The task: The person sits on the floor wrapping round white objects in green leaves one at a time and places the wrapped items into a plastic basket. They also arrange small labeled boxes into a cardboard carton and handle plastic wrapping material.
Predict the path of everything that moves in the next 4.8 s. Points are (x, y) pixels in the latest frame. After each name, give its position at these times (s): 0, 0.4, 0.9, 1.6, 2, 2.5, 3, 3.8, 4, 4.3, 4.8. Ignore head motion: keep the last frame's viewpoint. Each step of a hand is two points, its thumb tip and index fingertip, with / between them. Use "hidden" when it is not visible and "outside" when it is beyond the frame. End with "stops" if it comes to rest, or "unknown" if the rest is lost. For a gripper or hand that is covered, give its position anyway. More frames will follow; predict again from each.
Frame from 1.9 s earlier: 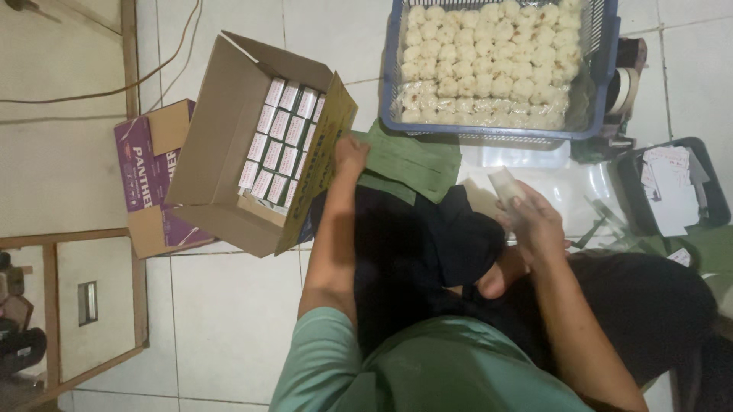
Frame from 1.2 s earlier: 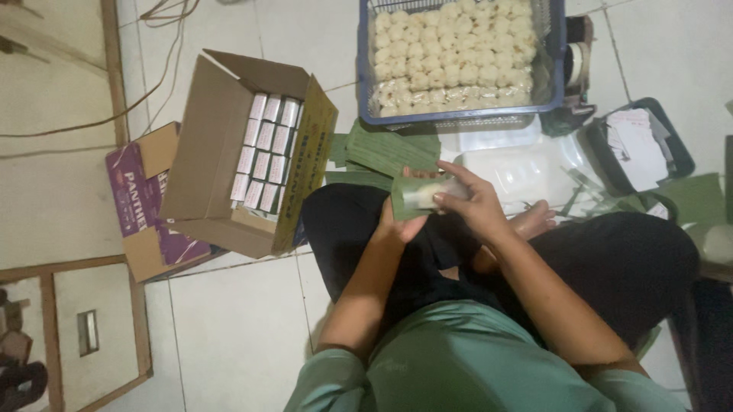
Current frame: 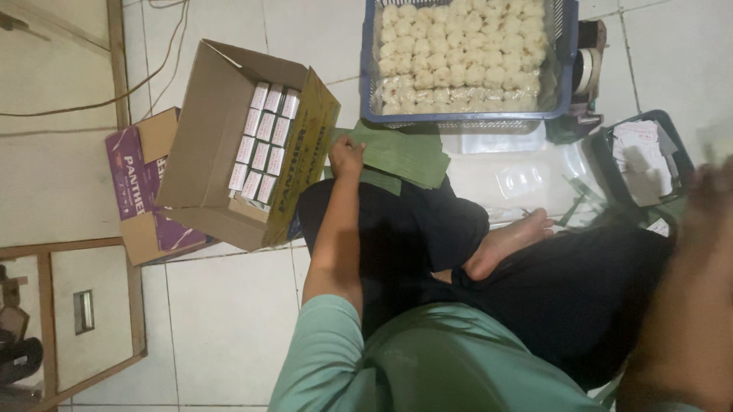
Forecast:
white ball in clear plastic: hidden (483, 201) (495, 187) (511, 167) (431, 194) hidden hidden hidden hidden hidden hidden
green leaf strip: (396, 156) (415, 161) (704, 152) hidden hidden hidden hidden hidden hidden hidden hidden
green leaf wrapper: hidden hidden (400, 157) (433, 169) (413, 200) (446, 180) (442, 171) (419, 172) (451, 173) (470, 178) (460, 189)
left hand: (369, 137)/(354, 142) (428, 172)/(422, 160) (392, 157)/(357, 138) (398, 167)/(404, 150) (405, 169)/(443, 168) (442, 181)/(443, 163) (432, 178)/(435, 165) (414, 176)/(405, 161) (446, 180)/(435, 163) (454, 193)/(459, 160) (462, 194)/(450, 171)
right hand: (706, 147)/(711, 141) (495, 206)/(500, 158) (688, 150)/(702, 133) (527, 164)/(527, 151) (442, 194)/(446, 180) (458, 184)/(461, 164) (462, 187)/(460, 186) (670, 190)/(685, 162) (592, 186)/(597, 168) (456, 210)/(473, 177) (466, 205)/(482, 191)

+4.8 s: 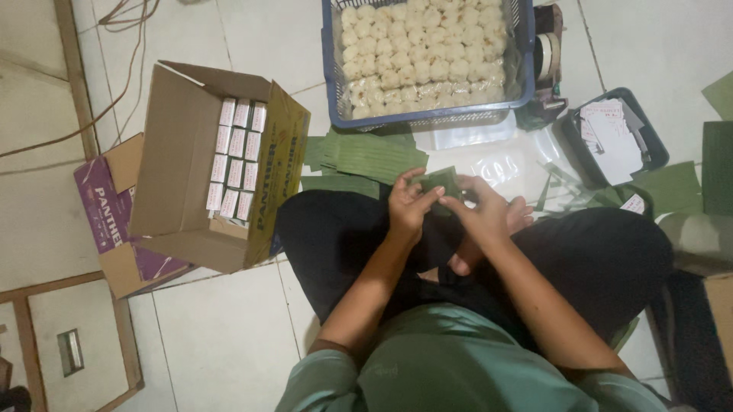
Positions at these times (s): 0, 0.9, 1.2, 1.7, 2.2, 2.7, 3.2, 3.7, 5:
green leaf wrapper: (436, 185) (473, 141) (475, 140) (428, 173) (435, 181) (430, 200) (435, 199) (429, 194) (403, 187)
white label with red print: hidden hidden hidden hidden hidden hidden (602, 132) (611, 135) (413, 186)
small clear plastic sheet: hidden (446, 141) (425, 144) (398, 185) (434, 185) (428, 196) (435, 195) (428, 192) (403, 187)
left hand: (438, 190)/(424, 168) (439, 132)/(436, 134) (403, 141)/(403, 138) (389, 176)/(399, 179) (437, 183)/(437, 162) (442, 193)/(431, 173) (439, 191)/(435, 174) (435, 186)/(428, 168) (416, 187)/(400, 158)
right hand: (444, 200)/(457, 185) (466, 130)/(478, 113) (467, 130)/(480, 114) (440, 170)/(448, 163) (453, 182)/(455, 175) (535, 146)/(536, 139) (588, 135)/(605, 133) (629, 122)/(633, 122) (425, 182)/(426, 171)

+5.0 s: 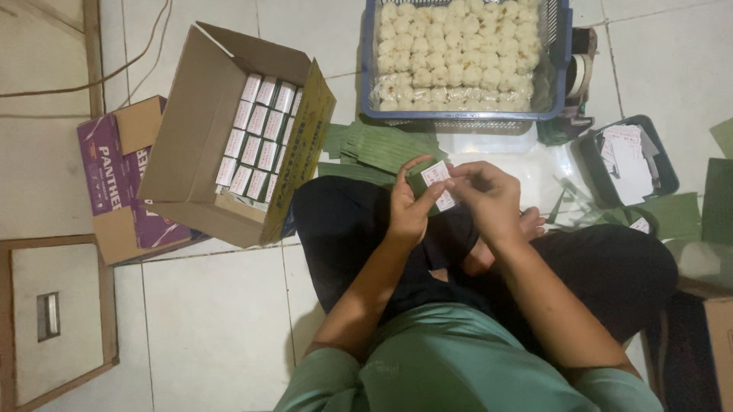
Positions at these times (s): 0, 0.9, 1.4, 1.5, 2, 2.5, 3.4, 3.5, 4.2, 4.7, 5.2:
green leaf wrapper: (428, 185) (464, 194) (468, 184) (469, 180) (478, 167) (476, 178) (282, 132) (256, 135) (280, 211) (281, 212) hidden
small clear plastic sheet: (428, 185) (466, 195) (470, 184) (471, 180) (482, 166) (477, 178) (282, 132) (256, 135) hidden hidden hidden
open brown and yellow cardboard carton: (238, 137) (238, 137) (238, 137) (238, 137) (238, 137) (238, 137) (238, 137) (238, 137) (255, 148) (256, 148) (242, 140)
left hand: (441, 186)/(428, 157) (454, 181)/(456, 176) (457, 169)/(462, 169) (458, 167)/(461, 166) (478, 181)/(475, 168) (476, 187)/(476, 176) (290, 153)/(272, 139) (266, 154)/(246, 144) (290, 212)/(283, 213) (284, 221)/(273, 216) (270, 188)/(260, 181)
right hand: (452, 183)/(454, 172) (499, 182)/(508, 157) (574, 121)/(573, 121) (577, 124)/(577, 122) (566, 131)/(567, 131) (489, 181)/(499, 162) (331, 196)/(320, 156) (304, 219)/(285, 182) (324, 227)/(308, 211) (327, 229)/(312, 214) (343, 250)/(322, 223)

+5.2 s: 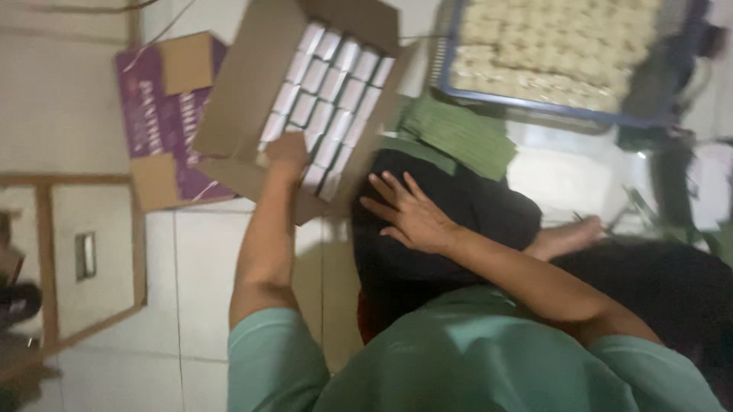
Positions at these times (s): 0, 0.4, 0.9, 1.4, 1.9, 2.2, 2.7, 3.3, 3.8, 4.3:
translucent plastic wrapping sheet: hidden (547, 181) (547, 181) (547, 181) (543, 184) (546, 183) (541, 183) (552, 153) outside outside
left hand: (311, 149)/(301, 140) (456, 144)/(458, 132) (522, 232)/(515, 218) (545, 200)/(546, 200) (540, 209)/(531, 204) (565, 183)/(557, 175) (561, 178)/(546, 173) (503, 150)/(524, 135) (481, 7)/outside outside
right hand: (388, 230)/(372, 199) (549, 195)/(555, 194) (562, 183)/(573, 171) (613, 153)/(616, 151) (579, 150)/(584, 137) (592, 159)/(595, 134) (591, 159)/(593, 136) (561, 169)/(576, 137) (556, 168)/(574, 133) (554, 170)/(570, 139)

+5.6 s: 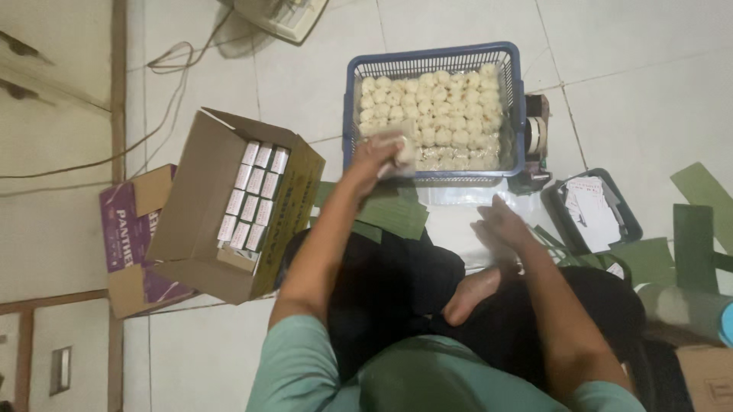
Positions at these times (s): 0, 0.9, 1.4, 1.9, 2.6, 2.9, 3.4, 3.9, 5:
translucent plastic wrapping sheet: (392, 149) (461, 234) (440, 210) (440, 210) (420, 220) (439, 225) (473, 224) (444, 229) hidden
round white ball: (400, 150) (424, 179) (443, 200) (437, 207) (422, 223) (442, 226) (475, 226) (452, 228) hidden
green leaf wrapper: hidden hidden hidden hidden (375, 205) (375, 205) (383, 206) (420, 232) (457, 212)
left hand: (404, 144)/(405, 133) (415, 230)/(432, 203) (432, 213)/(414, 175) (452, 222)/(449, 188) (402, 211)/(420, 202) (408, 208)/(417, 208) (365, 192)/(359, 191) (406, 203)/(430, 209) (450, 228)/(441, 186)
right hand: (471, 214)/(478, 195) (446, 237)/(459, 216) (444, 232)/(443, 211) (441, 237)/(452, 210) (431, 244)/(429, 228) (453, 217)/(444, 212) (483, 230)/(481, 217) (458, 234)/(458, 218) (452, 237)/(465, 211)

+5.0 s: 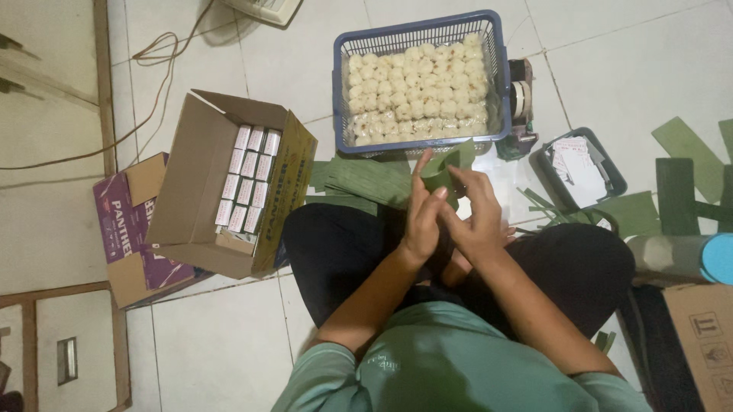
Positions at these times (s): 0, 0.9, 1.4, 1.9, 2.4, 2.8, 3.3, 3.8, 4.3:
green leaf wrapper: (447, 169) (445, 209) (466, 175) (457, 172) (455, 168) (462, 173) (448, 188) (443, 189) (447, 183)
small clear plastic sheet: hidden hidden (440, 179) (431, 179) (418, 177) (399, 188) (422, 195) (442, 194) (446, 188)
left hand: (441, 190)/(430, 151) (438, 197)/(427, 186) (436, 170)/(416, 155) (419, 174)/(419, 159) (408, 178)/(393, 160) (400, 177)/(397, 178) (423, 189)/(423, 189) (448, 197)/(444, 164) (456, 196)/(443, 161)
right hand: (444, 199)/(454, 172) (453, 207)/(463, 191) (461, 169)/(469, 155) (451, 166)/(460, 151) (449, 160)/(460, 145) (460, 160)/(469, 148) (457, 191)/(463, 177) (461, 196)/(469, 192) (466, 193)/(466, 195)

